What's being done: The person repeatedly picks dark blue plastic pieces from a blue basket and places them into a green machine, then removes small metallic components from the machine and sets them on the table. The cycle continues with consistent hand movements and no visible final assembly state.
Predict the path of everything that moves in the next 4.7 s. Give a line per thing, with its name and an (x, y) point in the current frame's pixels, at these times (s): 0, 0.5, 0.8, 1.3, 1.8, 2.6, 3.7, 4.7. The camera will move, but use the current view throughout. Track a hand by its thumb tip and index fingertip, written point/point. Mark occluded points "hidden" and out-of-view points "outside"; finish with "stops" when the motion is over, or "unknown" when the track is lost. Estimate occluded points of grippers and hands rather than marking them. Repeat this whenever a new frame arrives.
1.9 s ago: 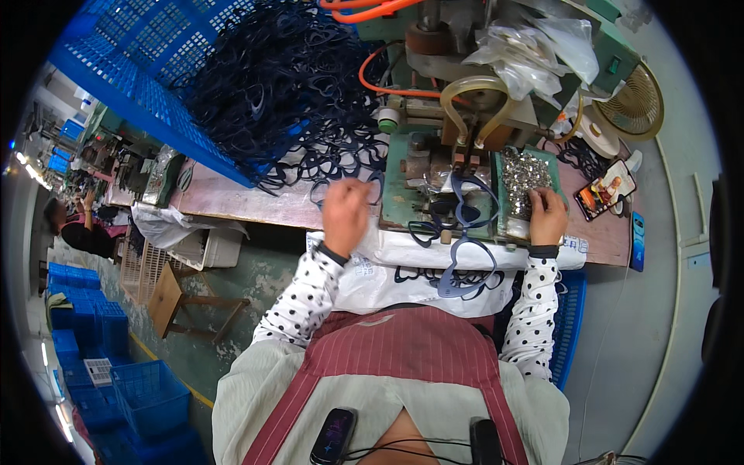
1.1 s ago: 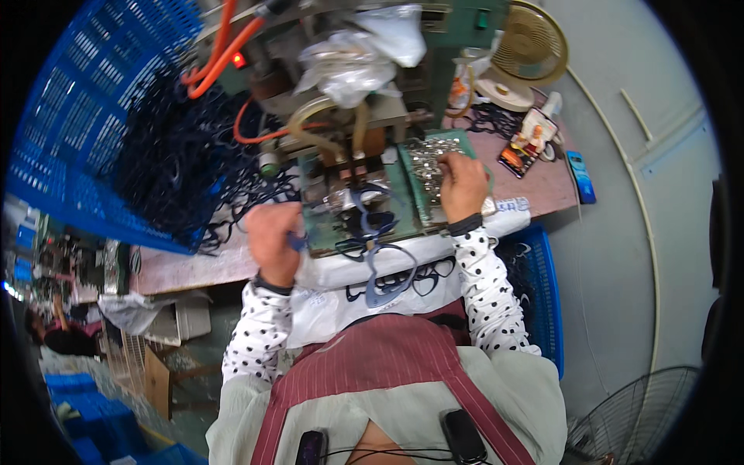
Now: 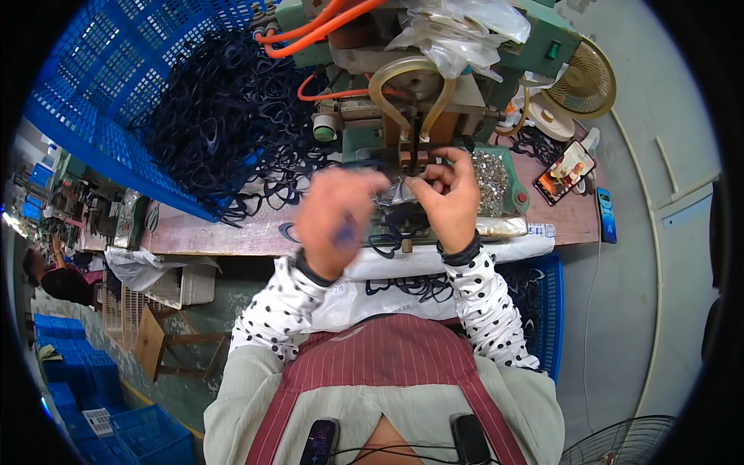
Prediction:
dark blue glasses frame: (346, 221) (428, 240) (433, 238) (434, 240) (434, 240) (434, 240) hidden hidden
dark blue glasses frame: (291, 230) (291, 230) (291, 230) (291, 230) (291, 230) (312, 209) (419, 246) (421, 245)
left hand: (368, 195)/(371, 177) (419, 248)/(441, 236) (424, 251)/(444, 238) (283, 159)/(288, 143) (292, 189)/(294, 183) (316, 196)/(304, 200) (418, 254)/(437, 246) (317, 164)/(294, 161)
right hand: (410, 180)/(432, 154) (500, 192)/(506, 183) (490, 188)/(495, 186) (496, 184)/(497, 182) (483, 189)/(489, 185) (491, 183)/(494, 178) (462, 169)/(478, 148) (488, 185)/(491, 181)

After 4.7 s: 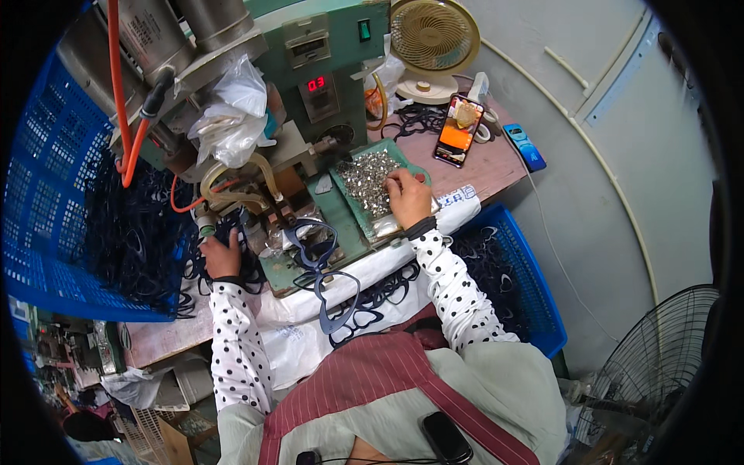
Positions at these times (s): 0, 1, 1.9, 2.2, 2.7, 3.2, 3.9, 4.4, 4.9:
dark blue glasses frame: hidden (224, 259) (347, 264) (351, 261) (331, 277) (331, 277) hidden hidden hidden
dark blue glasses frame: hidden hidden hidden hidden hidden (203, 252) (317, 280) (173, 221) (327, 270)
left hand: (234, 231)/(215, 237) (231, 260)/(231, 259) (337, 278)/(342, 258) (341, 279)/(344, 257) (236, 233)/(222, 236) (213, 252)/(213, 245) (335, 284)/(335, 265) (202, 228)/(209, 214) (336, 277)/(343, 258)
right hand: (388, 181)/(390, 177) (323, 214)/(323, 194) (394, 178)/(399, 167) (390, 184)/(393, 179) (390, 179)/(392, 178) (379, 181)/(379, 178) (301, 218)/(308, 190) (299, 219)/(310, 186) (351, 183)/(357, 159)

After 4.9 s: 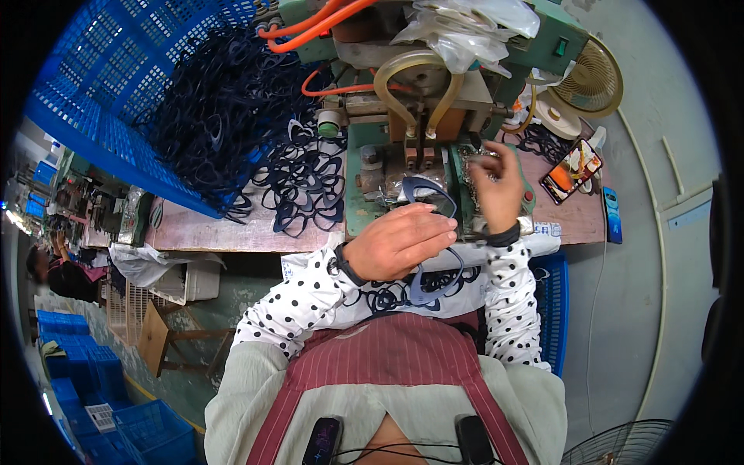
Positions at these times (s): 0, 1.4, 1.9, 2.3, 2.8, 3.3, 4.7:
dark blue glasses frame: hidden hidden (402, 221) (427, 269) (431, 242) stops
left hand: (430, 250)/(451, 236) (294, 170)/(295, 161) (407, 235)/(425, 225) (427, 270)/(447, 260) (421, 250)/(451, 242) (398, 246)/(408, 228) (335, 190)/(339, 175)
right hand: (471, 169)/(485, 150) (501, 185)/(501, 180) (441, 185)/(442, 167) (418, 176)/(438, 151) (498, 184)/(508, 171) (500, 184)/(502, 182) (426, 181)/(441, 158)

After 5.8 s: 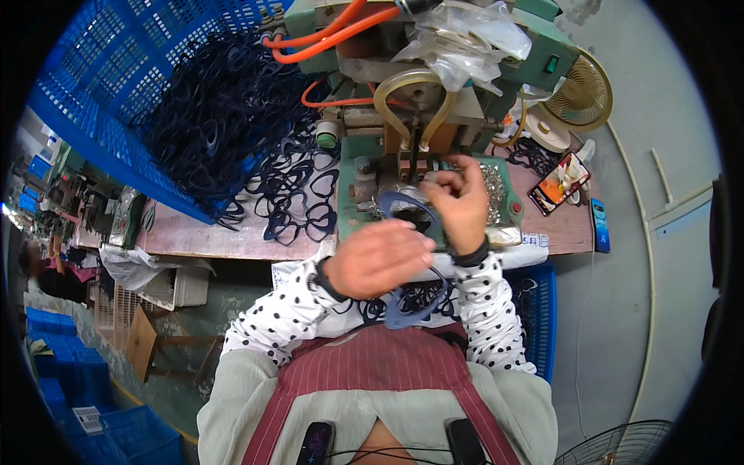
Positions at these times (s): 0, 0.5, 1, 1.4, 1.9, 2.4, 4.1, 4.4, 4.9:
dark blue glasses frame: hidden hidden hidden hidden (281, 169) (324, 223) (422, 252) (422, 252) hidden
dark blue glasses frame: hidden hidden hidden hidden hidden hidden (281, 159) (299, 196) (418, 271)
left hand: (407, 259)/(425, 246) (418, 254)/(440, 246) (348, 240)/(351, 226) (280, 230)/(280, 214) (287, 168)/(285, 163) (338, 201)/(343, 188) (283, 165)/(286, 158) (299, 185)/(305, 180) (423, 282)/(441, 265)
right hand: (428, 184)/(448, 159) (486, 211)/(494, 202) (482, 197)/(490, 192) (478, 197)/(480, 195) (464, 194)/(462, 186) (413, 191)/(434, 166) (483, 193)/(484, 190) (447, 192)/(443, 181) (410, 185)/(431, 162)

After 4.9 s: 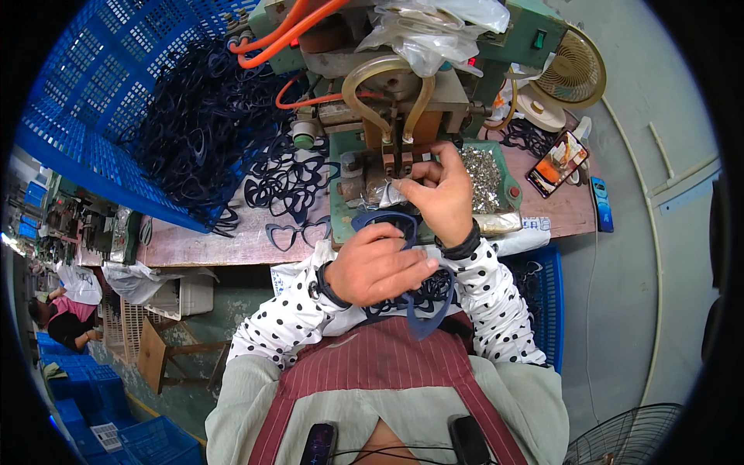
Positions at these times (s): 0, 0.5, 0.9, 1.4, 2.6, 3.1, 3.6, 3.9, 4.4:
dark blue glasses frame: (409, 270) (364, 265) (365, 261) (380, 257) (414, 250) (414, 250) (414, 250) (414, 250) hidden
dark blue glasses frame: (298, 232) (298, 232) (298, 232) (298, 232) (298, 232) (298, 232) (285, 238) (237, 218) (419, 252)
left hand: (417, 279)/(434, 261) (365, 260)/(373, 250) (363, 256)/(377, 244) (379, 269)/(398, 252) (290, 228)/(286, 229) (289, 218)/(276, 224) (288, 226)/(271, 228) (254, 208)/(249, 203) (415, 260)/(433, 248)
right hand: (396, 179)/(417, 152) (552, 194)/(563, 195) (546, 178)/(549, 182) (469, 204)/(480, 185) (490, 179)/(493, 175) (481, 177)/(481, 174) (419, 191)/(423, 171) (400, 183)/(415, 157) (472, 164)/(483, 147)

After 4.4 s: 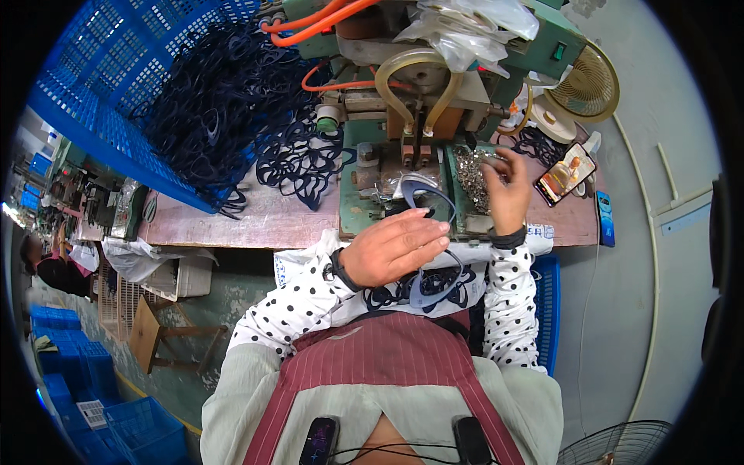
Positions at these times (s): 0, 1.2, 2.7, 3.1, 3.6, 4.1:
dark blue glasses frame: (430, 244) (396, 241) hidden hidden hidden hidden
left hand: (424, 252)/(444, 241) (307, 174)/(315, 161) (425, 249)/(448, 238) (421, 243)/(448, 236) (268, 163)/(287, 147) (299, 190)/(306, 170)
right hand: (484, 166)/(496, 151) (492, 187)/(494, 186) (497, 177)/(510, 167) (488, 191)/(495, 187) (491, 190)/(491, 187) (479, 188)/(482, 188)

